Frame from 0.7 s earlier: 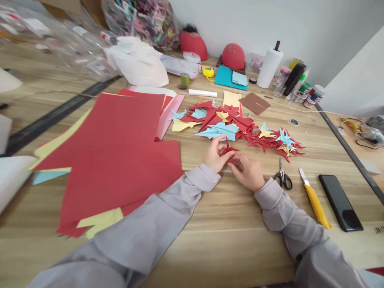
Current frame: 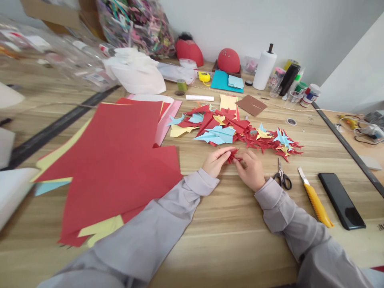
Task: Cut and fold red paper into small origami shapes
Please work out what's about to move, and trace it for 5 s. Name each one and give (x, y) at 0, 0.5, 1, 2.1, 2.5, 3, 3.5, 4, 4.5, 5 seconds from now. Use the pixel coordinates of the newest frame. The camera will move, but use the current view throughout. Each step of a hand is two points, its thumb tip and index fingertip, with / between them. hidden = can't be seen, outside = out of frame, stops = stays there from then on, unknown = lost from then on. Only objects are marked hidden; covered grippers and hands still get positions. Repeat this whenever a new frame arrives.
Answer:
left hand: (233, 152)/(236, 149) (235, 156)/(236, 155) (235, 158)/(237, 152) (233, 154)/(234, 151) (230, 152)/(232, 151) (231, 152)/(229, 151) (233, 154)/(233, 151) (232, 154)/(232, 153) (230, 154)/(229, 151) (233, 157)/(232, 154)
right hand: (236, 159)/(234, 159) (238, 157)/(235, 156) (241, 157)/(237, 159) (242, 155)/(239, 155) (242, 156)/(239, 155) (243, 155)/(240, 154) (243, 154)/(239, 154) (238, 157)/(239, 150) (239, 157)/(238, 152) (235, 159)/(236, 154)

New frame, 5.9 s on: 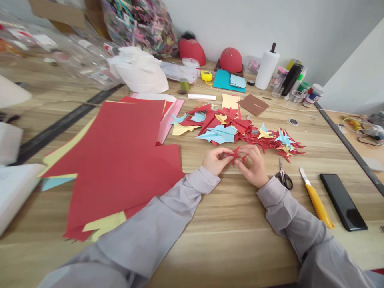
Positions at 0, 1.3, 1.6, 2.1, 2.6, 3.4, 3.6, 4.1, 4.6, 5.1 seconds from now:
small red origami star: (235, 155) (237, 156) (239, 156) (256, 150) (282, 139) hidden hidden hidden hidden hidden
left hand: (236, 157)/(234, 154) (234, 157)/(236, 157) (233, 156)/(236, 156) (227, 152)/(227, 153) (229, 155)/(229, 155) (228, 156)/(229, 157) (227, 155)/(228, 157) (219, 149)/(223, 152) (178, 151)/(169, 145) (174, 152)/(173, 155)
right hand: (236, 161)/(238, 153) (241, 158)/(238, 158) (245, 158)/(241, 157) (261, 154)/(259, 153) (284, 140)/(282, 140) (262, 147)/(261, 148) (235, 167)/(239, 172) stops

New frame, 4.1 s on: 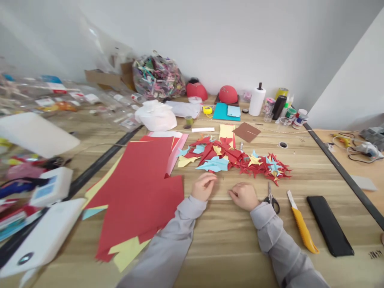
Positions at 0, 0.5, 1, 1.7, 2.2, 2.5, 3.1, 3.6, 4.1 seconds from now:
red square paper sheet: (146, 208) (146, 208) (139, 209) (141, 209) (184, 198) (206, 199) (224, 206) (239, 212) (235, 214)
left hand: (213, 179)/(217, 181) (181, 181)/(174, 176) (177, 183)/(176, 185) (175, 184)/(169, 180) (213, 194)/(214, 198) (237, 210)/(238, 211) (216, 222)/(221, 216) (188, 206)/(196, 200) (213, 225)/(224, 216)
right hand: (229, 192)/(233, 197) (229, 192)/(233, 197) (229, 193)/(233, 197) (228, 192)/(233, 198) (229, 192)/(234, 197) (233, 196)/(231, 193) (242, 204)/(237, 206) (262, 218)/(257, 209) (258, 220)/(254, 213)

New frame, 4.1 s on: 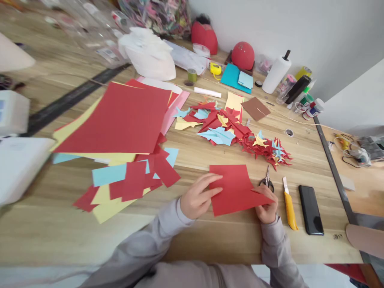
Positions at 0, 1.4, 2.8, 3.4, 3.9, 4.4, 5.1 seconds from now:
red square paper sheet: (234, 190) (231, 179) (229, 182) stops
left hand: (211, 195)/(224, 190) (210, 182)/(212, 171) (225, 195)/(228, 184) (233, 201)/(231, 179) (232, 199)/(231, 180) stops
right hand: (255, 199)/(251, 191) (246, 184)/(249, 178) (245, 181)/(244, 175) (245, 182)/(243, 178) stops

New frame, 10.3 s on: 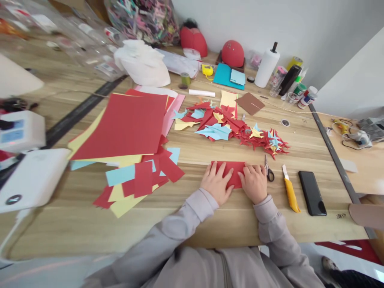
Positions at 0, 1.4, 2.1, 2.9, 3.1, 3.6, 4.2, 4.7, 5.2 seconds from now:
left hand: (233, 185)/(233, 169) (242, 187)/(242, 167) (242, 185)/(241, 167) (238, 184)/(240, 164) (237, 175)/(239, 162) (241, 180)/(239, 163) (240, 182)/(241, 164) (233, 182)/(234, 169) (232, 191)/(230, 180)
right hand: (239, 173)/(242, 172) (242, 172)/(243, 172) (241, 172)/(242, 170) (234, 191)/(239, 172) (230, 197)/(239, 174) (234, 204)/(238, 185) (238, 203)/(238, 187) (225, 205)/(231, 188) (230, 197)/(228, 187)

